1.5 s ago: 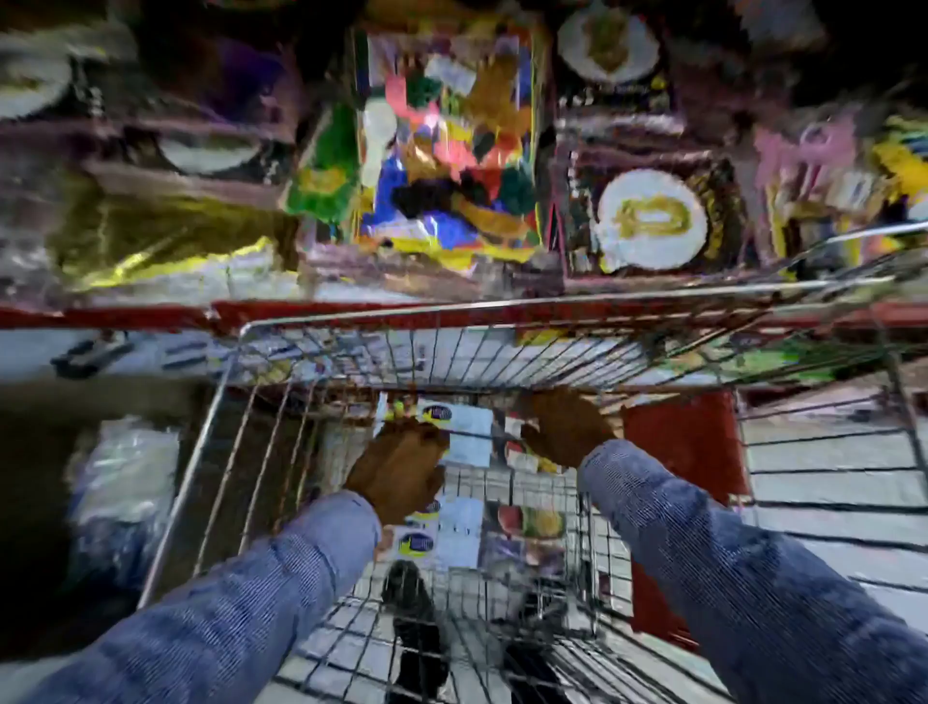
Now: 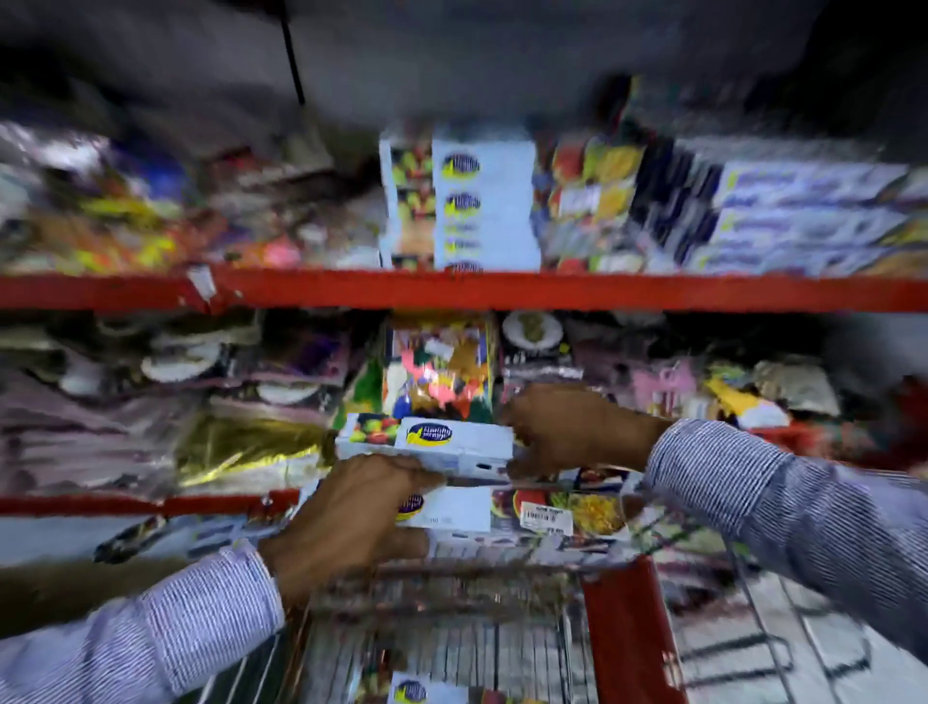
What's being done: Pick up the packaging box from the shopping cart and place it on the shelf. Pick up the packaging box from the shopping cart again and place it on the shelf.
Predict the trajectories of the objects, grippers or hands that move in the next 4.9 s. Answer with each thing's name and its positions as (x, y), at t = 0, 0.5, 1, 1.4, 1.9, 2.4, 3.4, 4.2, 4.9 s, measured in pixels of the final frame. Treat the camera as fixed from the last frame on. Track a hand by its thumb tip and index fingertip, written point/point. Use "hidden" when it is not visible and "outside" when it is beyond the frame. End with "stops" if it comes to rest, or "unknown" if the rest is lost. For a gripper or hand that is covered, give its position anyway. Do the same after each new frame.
light blue food wrap box: (471, 446) (533, 200) (502, 188) (498, 198) (502, 189) (510, 195) (514, 197) hidden hidden
light blue food wrap box: (467, 523) (524, 285) (498, 254) (490, 254) (492, 232) (500, 244) (505, 241) hidden hidden
left hand: (434, 550)/(444, 483) (507, 293)/(499, 244) (498, 249)/(505, 195) (488, 249)/(495, 197) (481, 227)/(483, 176) (484, 229)/(487, 190) (498, 226)/(485, 184) (425, 642)/(412, 591) outside
right hand: (506, 471)/(506, 438) (566, 228)/(572, 194) (530, 207)/(539, 191) (531, 217)/(533, 193) (545, 191)/(538, 194) (547, 189)/(545, 205) (555, 187)/(545, 188) (508, 589)/(504, 547) outside/(466, 684)

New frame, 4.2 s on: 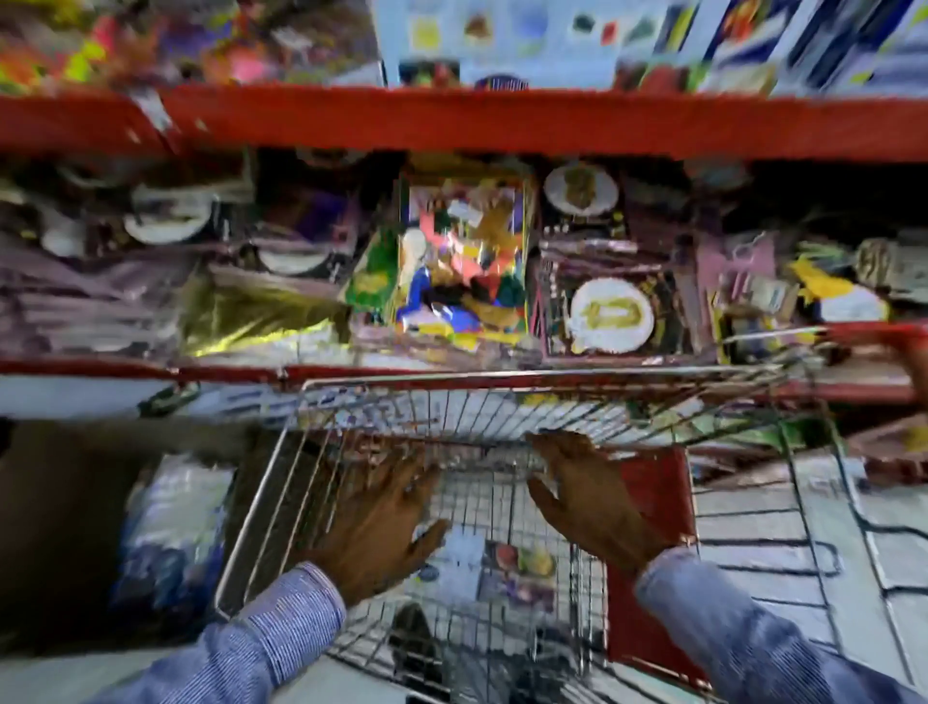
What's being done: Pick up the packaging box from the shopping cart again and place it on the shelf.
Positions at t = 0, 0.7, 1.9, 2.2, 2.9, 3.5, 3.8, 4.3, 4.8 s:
light blue box with dark label: (478, 549) (463, 548) (570, 59) outside outside outside outside outside outside
light blue box with vegetable picture: (473, 584) (459, 582) (548, 305) (662, 81) (623, 10) outside outside stops
left hand: (444, 520)/(431, 471) (420, 589)/(423, 592) (529, 363)/(521, 252) (619, 155)/(612, 59) (594, 64)/outside outside outside outside outside
right hand: (531, 478)/(528, 437) (482, 568)/(482, 541) (592, 146)/(646, 73) outside outside outside outside outside outside

